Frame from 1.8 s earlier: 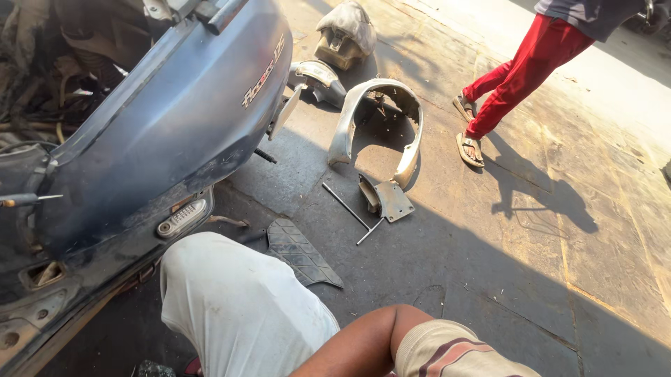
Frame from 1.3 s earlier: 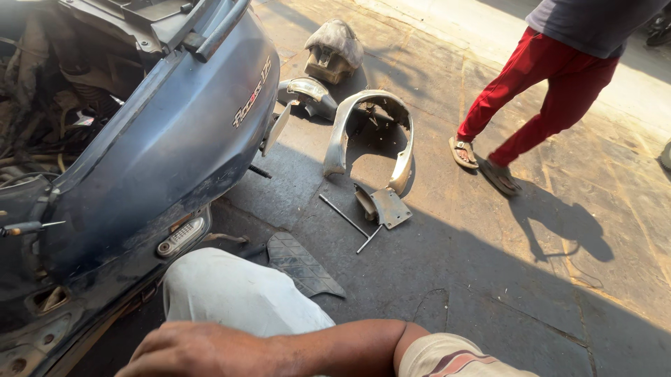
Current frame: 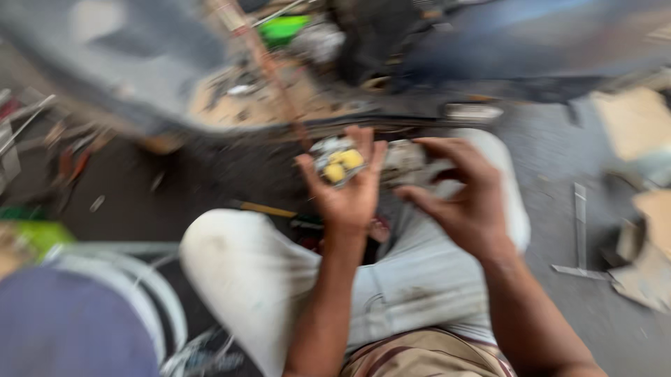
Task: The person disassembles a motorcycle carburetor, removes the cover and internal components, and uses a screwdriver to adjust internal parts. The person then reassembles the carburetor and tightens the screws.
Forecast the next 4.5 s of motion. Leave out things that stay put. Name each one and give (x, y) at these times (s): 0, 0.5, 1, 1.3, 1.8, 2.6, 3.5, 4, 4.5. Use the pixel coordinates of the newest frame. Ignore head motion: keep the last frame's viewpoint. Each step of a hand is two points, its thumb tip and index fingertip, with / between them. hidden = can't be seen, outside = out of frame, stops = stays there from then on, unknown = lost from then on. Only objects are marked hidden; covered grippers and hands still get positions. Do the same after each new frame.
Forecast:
metal carburetor float bowl cover: (403, 163) (376, 161) (365, 162) (365, 162) (362, 159) (365, 159) (361, 164) hidden hidden
left hand: (298, 163)/(331, 134) (301, 170)/(352, 128) (306, 173)/(353, 132) (307, 173)/(354, 130) (310, 175)/(357, 130) (316, 172)/(362, 136) (332, 172)/(356, 146) unknown
right hand: (400, 195)/(418, 143) (372, 185)/(389, 139) (359, 185)/(380, 139) (358, 187)/(379, 141) (357, 179)/(377, 138) (351, 181)/(368, 140) (348, 192)/(380, 148) (533, 276)/(539, 266) (495, 308)/(476, 292)

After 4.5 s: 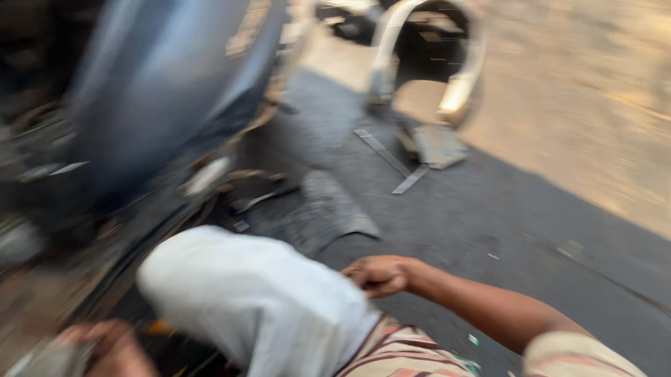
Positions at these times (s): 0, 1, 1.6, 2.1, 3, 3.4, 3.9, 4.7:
black smartphone: hidden hidden (330, 288) (327, 288) (364, 295) (388, 250) (360, 210) (279, 245)
right hand: (349, 288)/(334, 289) (350, 299)/(338, 303) (359, 311)/(335, 305) (350, 306)/(336, 302) (376, 321)/(347, 280) (406, 250)/(378, 258) (374, 239)/(347, 225) (302, 256)/(286, 248)

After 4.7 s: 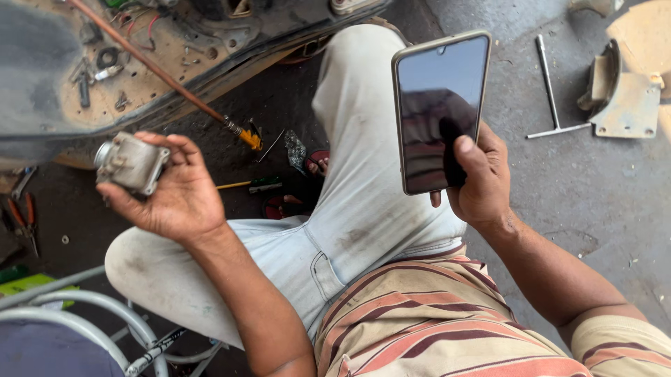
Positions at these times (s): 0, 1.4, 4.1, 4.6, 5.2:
carburetor body with yellow floats: (112, 157) (107, 145) (83, 151) (103, 131) (115, 109)
metal carburetor float bowl cover: (136, 165) (134, 148) (98, 148) (121, 131) (134, 112)
small metal screw: hidden hidden hidden (154, 56) (163, 104)
left hand: (102, 192)/(114, 145) (102, 165)/(119, 133) (75, 174)/(83, 144) (95, 151)/(106, 121) (109, 131)/(126, 101)
right hand: (464, 140)/(440, 122) outside (148, 54)/(141, 51) (169, 49)/(159, 46) (169, 99)/(165, 98)

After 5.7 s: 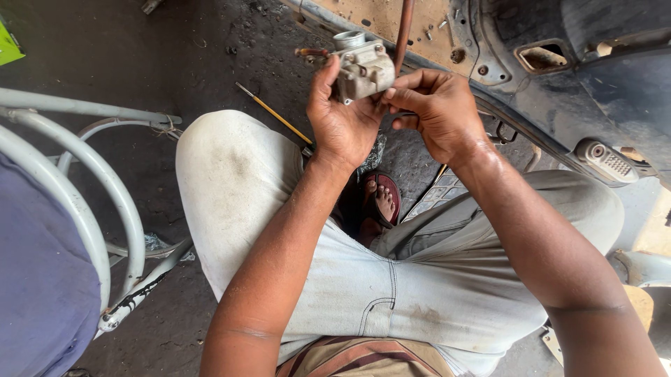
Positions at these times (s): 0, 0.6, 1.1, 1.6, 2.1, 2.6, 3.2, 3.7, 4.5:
carburetor body with yellow floats: (352, 50) (343, 48) (337, 42) (336, 42) (337, 42) (334, 39) (329, 35) (311, 48) (313, 51)
metal carburetor float bowl cover: (366, 74) (358, 70) (352, 65) (351, 64) (352, 64) (349, 61) (345, 58) (329, 61) (331, 61)
small metal screw: (442, 24) (442, 24) (429, 29) (428, 35) hidden hidden (427, 28) (333, 141) (327, 151)
left hand: (326, 63)/(363, 53) (320, 59)/(349, 45) (314, 55)/(341, 40) (313, 57)/(341, 39) (313, 57)/(343, 39) (310, 56)/(338, 36) (304, 53)/(333, 33) (286, 62)/(325, 39) (292, 61)/(316, 40)
right hand: (392, 91)/(395, 87) (455, 15)/(451, 11) (445, 24)/(441, 21) (439, 35)/(434, 35) (440, 32)/(436, 30) (428, 40)/(427, 36) (439, 24)/(436, 26) (343, 137)/(344, 129) (336, 152)/(335, 140)

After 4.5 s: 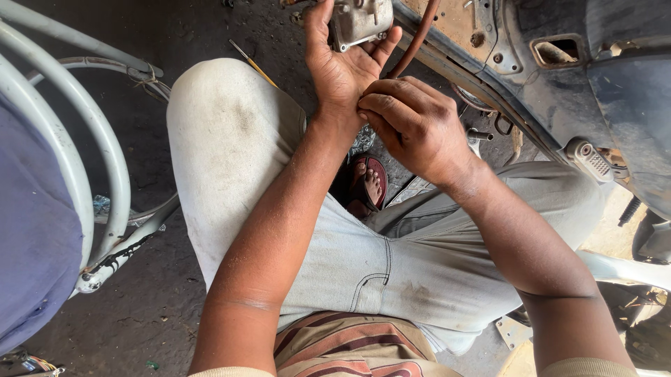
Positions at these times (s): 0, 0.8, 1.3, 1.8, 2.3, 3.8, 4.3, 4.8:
carburetor body with yellow floats: (344, 4) (361, 1) (368, 1) (384, 2) (377, 9) (391, 31) (396, 29) (395, 36)
metal carburetor float bowl cover: (362, 19) (376, 21) (384, 22) (397, 29) (390, 38) (412, 59) (417, 57) (417, 61)
small metal screw: (360, 111) hidden hidden (381, 104) (371, 115) (385, 101) stops
left hand: (321, 11)/outside (338, 12)/outside (345, 13)/outside (356, 15)/(399, 4) (346, 27)/(389, 6) (362, 49)/(415, 66) (367, 53)/(404, 41) (374, 58)/(395, 33)
right hand: (363, 115)/(366, 102) (368, 99)/(371, 87) (382, 108)/(378, 90) (387, 112)/(389, 95) (374, 120)/(378, 107) (399, 105)/(390, 98) (401, 104)/(392, 104) (399, 102)/(393, 106)

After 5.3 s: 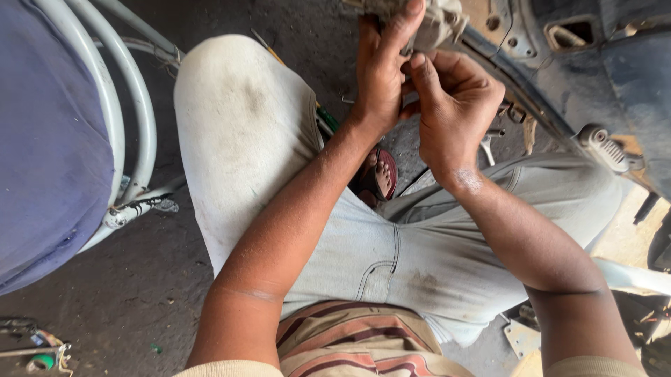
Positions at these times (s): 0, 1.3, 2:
carburetor body with yellow floats: (419, 6) hidden outside
metal carburetor float bowl cover: (438, 23) (360, 4) outside
small metal screw: (407, 51) (341, 26) (335, 13)
left hand: (402, 17)/(419, 8) outside outside
right hand: (416, 57)/(411, 58) (370, 37)/(366, 61) (319, 117)/(325, 118)

